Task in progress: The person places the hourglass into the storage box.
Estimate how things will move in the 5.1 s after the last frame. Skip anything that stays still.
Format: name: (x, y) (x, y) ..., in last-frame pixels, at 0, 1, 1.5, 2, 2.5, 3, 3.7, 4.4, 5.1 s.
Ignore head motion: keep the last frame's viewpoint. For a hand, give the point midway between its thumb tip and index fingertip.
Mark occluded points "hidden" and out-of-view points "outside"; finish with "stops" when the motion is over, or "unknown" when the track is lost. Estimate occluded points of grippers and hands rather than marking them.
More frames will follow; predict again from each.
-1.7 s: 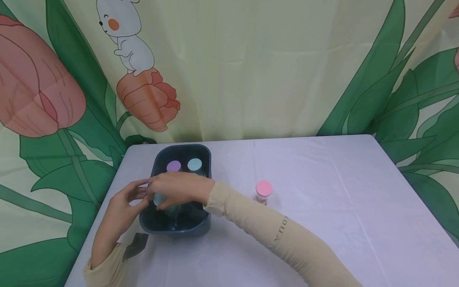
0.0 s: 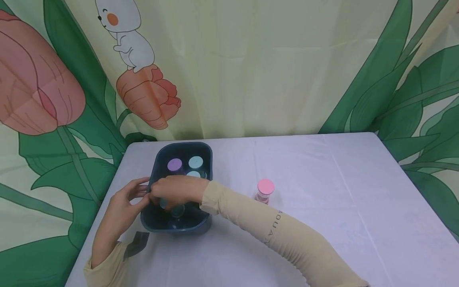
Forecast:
right hand: (162, 211) (167, 201) (182, 195) (201, 190) (220, 187) (237, 186) (257, 187) (266, 192) (264, 191)

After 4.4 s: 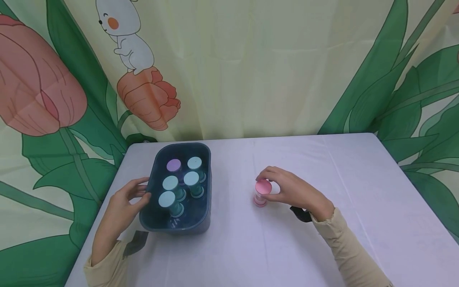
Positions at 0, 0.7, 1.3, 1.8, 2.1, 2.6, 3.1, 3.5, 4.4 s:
pink hourglass: (262, 193) (260, 193) (255, 185) (252, 178) (250, 177) (243, 173) (232, 171) (221, 172) (204, 177)
right hand: (263, 192) (262, 191) (258, 183) (255, 177) (251, 174) (243, 172) (232, 172) (223, 172) (203, 178)

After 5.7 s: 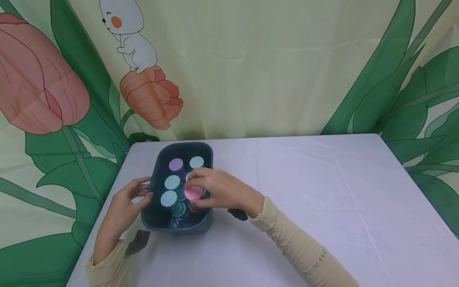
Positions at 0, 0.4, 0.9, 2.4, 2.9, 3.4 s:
left hand: (152, 186) (152, 186) (152, 186) (153, 186) (154, 181) (186, 177)
right hand: (192, 198) (190, 200) (189, 199) (187, 199) (206, 185) (227, 171)

